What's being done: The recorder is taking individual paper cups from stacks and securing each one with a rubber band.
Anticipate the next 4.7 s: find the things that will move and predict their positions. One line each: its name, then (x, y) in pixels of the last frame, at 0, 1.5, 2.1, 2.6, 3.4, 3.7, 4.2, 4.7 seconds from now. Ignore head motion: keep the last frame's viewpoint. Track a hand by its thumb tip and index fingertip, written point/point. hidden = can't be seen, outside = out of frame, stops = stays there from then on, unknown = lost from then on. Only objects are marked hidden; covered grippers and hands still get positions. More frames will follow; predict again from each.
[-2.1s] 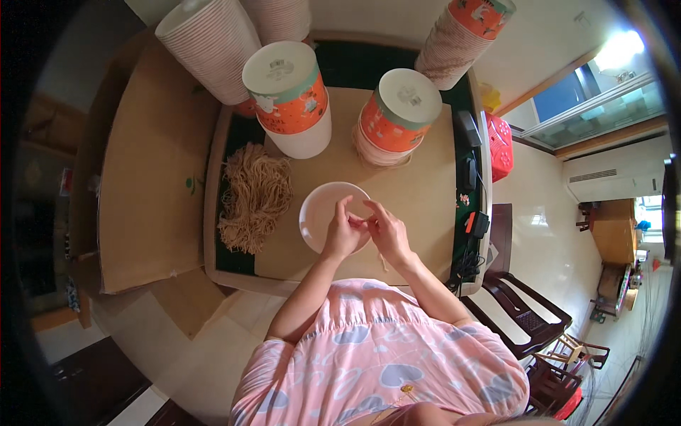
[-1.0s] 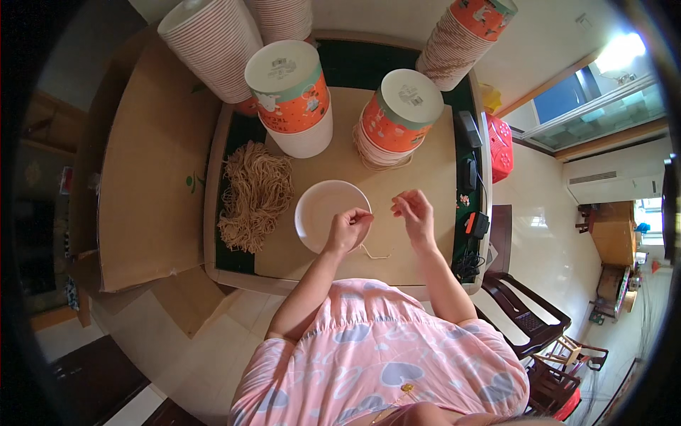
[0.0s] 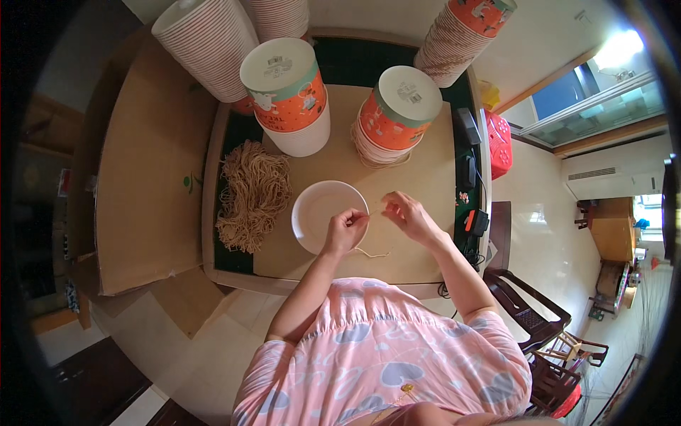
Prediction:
tan twine string: (359, 247) (358, 251) (370, 241) (371, 241) (370, 241) (370, 242) (356, 249) (355, 249)
left hand: (366, 219)/(367, 218) (358, 218)/(358, 227) (366, 232)/(366, 229) (363, 229)/(362, 227) (363, 223)/(361, 222) (360, 223)/(361, 222) (350, 223)/(353, 223) (352, 224)/(354, 221)
right hand: (387, 214)/(388, 206) (365, 232)/(366, 228) (370, 220)/(369, 221) (369, 226)/(367, 224) (368, 221)/(367, 223) (368, 222)/(366, 223) (362, 227)/(361, 224) (363, 228)/(362, 226)

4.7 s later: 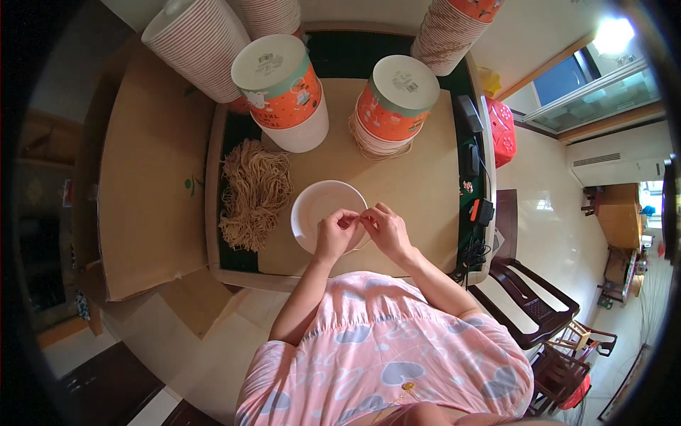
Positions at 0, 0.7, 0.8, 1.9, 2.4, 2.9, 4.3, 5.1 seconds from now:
orange and green paper cup: (328, 215) (327, 216) (327, 216) (328, 218) (335, 213) (362, 204) (347, 198) (349, 200)
tan twine string: (358, 243) (353, 229) (353, 229) (369, 232) (373, 219) (362, 191) (339, 202) (340, 203)
left hand: (354, 218)/(356, 215) (348, 218)/(353, 218) (349, 218)/(353, 217) (368, 236)/(371, 244) (368, 244)/(375, 233) (338, 218)/(351, 208) (353, 216)/(355, 206) (353, 217)/(357, 205)
right hand: (365, 222)/(364, 219) (360, 221)/(359, 219) (359, 222)/(359, 219) (369, 226)/(370, 222) (380, 211)/(379, 208) (364, 227)/(358, 215) (374, 212)/(373, 207) (364, 212)/(367, 210)

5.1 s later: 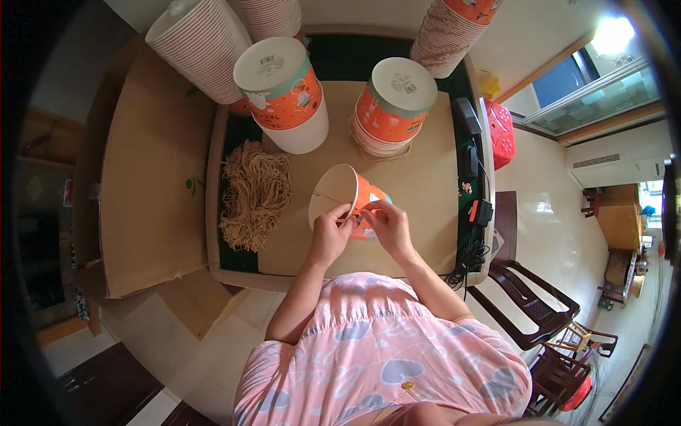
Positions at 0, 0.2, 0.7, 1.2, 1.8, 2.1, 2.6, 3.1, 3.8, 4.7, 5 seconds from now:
orange and green paper cup: (348, 200) (347, 200) (342, 200) (337, 203) (341, 211) (343, 209) (342, 210) stops
tan twine string: (339, 203) (338, 202) (336, 202) (337, 204) (339, 206) (367, 209) (369, 213) (345, 206) (369, 222) (323, 212) (321, 212)
left hand: (352, 217)/(356, 206) (351, 217)/(354, 205) (352, 218)/(356, 206) (359, 219)/(362, 208) (365, 219)/(366, 216) (365, 214)/(365, 209) (361, 216)/(364, 214) (372, 224)/(367, 211) (364, 230)/(368, 229) (361, 214)/(367, 217) (360, 216)/(365, 217)
right hand: (363, 212)/(366, 210) (364, 213)/(366, 211) (365, 213)/(368, 209) (368, 214)/(371, 210) (382, 215)/(383, 209) (374, 214)/(373, 210) (377, 209)/(376, 207) (375, 212)/(374, 209) (375, 213)/(373, 210) (371, 219)/(369, 213) (370, 223)/(368, 214)

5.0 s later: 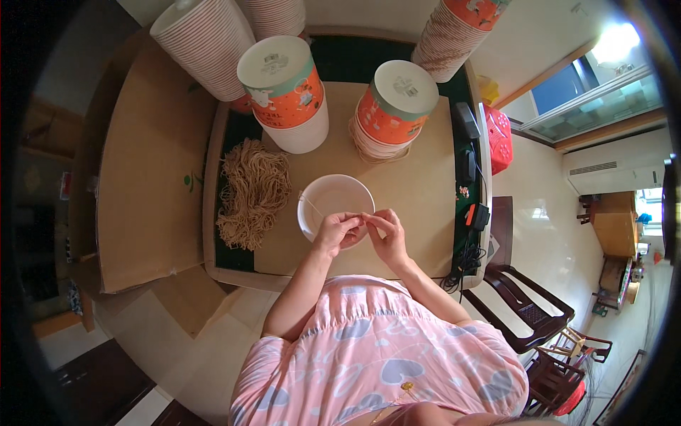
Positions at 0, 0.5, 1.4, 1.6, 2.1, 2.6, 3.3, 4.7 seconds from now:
orange and green paper cup: (335, 210) (335, 210) (339, 212) (338, 212) (339, 214) (339, 215) (345, 233) (393, 177)
tan twine string: (319, 212) (319, 215) (316, 214) (316, 215) (355, 222) (363, 228) (371, 232) hidden
left hand: (358, 217)/(363, 219) (359, 220)/(363, 218) (354, 222)/(356, 222) (356, 227)/(357, 225) (350, 224)/(353, 224) (359, 233)/(359, 236) (365, 238)/(362, 241) (336, 187)/(341, 167)
right hand: (368, 224)/(366, 215) (368, 220)/(369, 217) (365, 225)/(362, 221) (367, 224)/(364, 223) (366, 224)/(365, 221) (371, 230)/(373, 226) (378, 227)/(380, 224) (436, 185)/(430, 169)

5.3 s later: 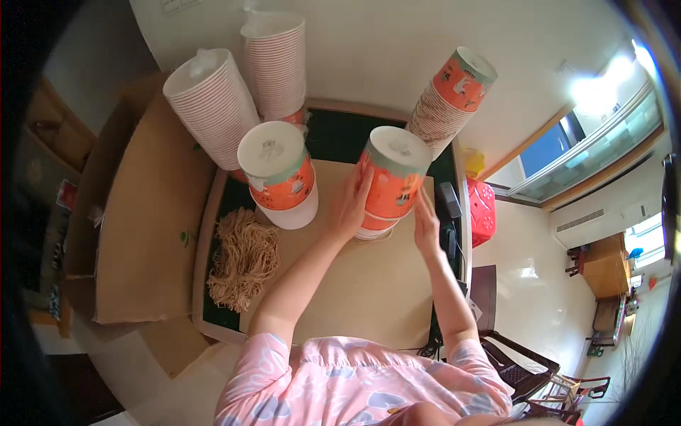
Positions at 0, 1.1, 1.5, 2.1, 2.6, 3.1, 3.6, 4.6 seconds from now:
orange and green paper cup: (393, 173) (379, 192) stops
orange and green paper cup: (276, 164) (276, 164) (276, 164) (277, 161) (288, 262) (328, 283) stops
tan twine string: hidden hidden hidden hidden hidden hidden (237, 268) (351, 316)
left hand: (368, 188)/(368, 161) (328, 234)/(330, 218) (247, 192)/(248, 191) (249, 183)/(251, 184) (245, 219)/(245, 214) (253, 250)/(252, 249) (241, 269)/(242, 269) (348, 316)/(351, 315)
right hand: (420, 208)/(418, 189) (379, 193)/(371, 178) (328, 185)/(327, 180) (319, 179)/(316, 183) (341, 246)/(336, 240) (355, 312)/(354, 307) (323, 317)/(316, 311) (358, 323)/(355, 319)

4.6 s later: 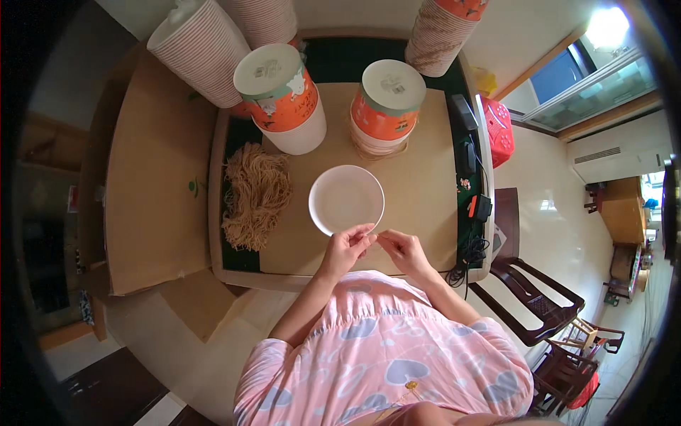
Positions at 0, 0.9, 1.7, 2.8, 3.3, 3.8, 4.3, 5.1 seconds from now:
orange and green paper cup: (347, 201) (334, 194) (336, 199) (343, 209) (365, 181) (365, 193) (355, 207) (351, 208)
tan twine string: (373, 236) (366, 256) (376, 252) (383, 246) (381, 244) (375, 254) (381, 224) (382, 220)
left hand: (370, 235)/(373, 235) (353, 216)/(356, 201) (362, 223)/(366, 207) (373, 221)/(372, 215) (371, 231)/(370, 225) (374, 236)/(375, 239) (385, 229)/(382, 228) (381, 223)/(376, 226)
right hand: (381, 244)/(377, 239) (370, 218)/(369, 208) (372, 220)/(372, 213) (377, 216)/(378, 217) (375, 214)/(376, 220) (383, 229)/(383, 228) (384, 223)/(384, 224) (387, 216)/(386, 214)

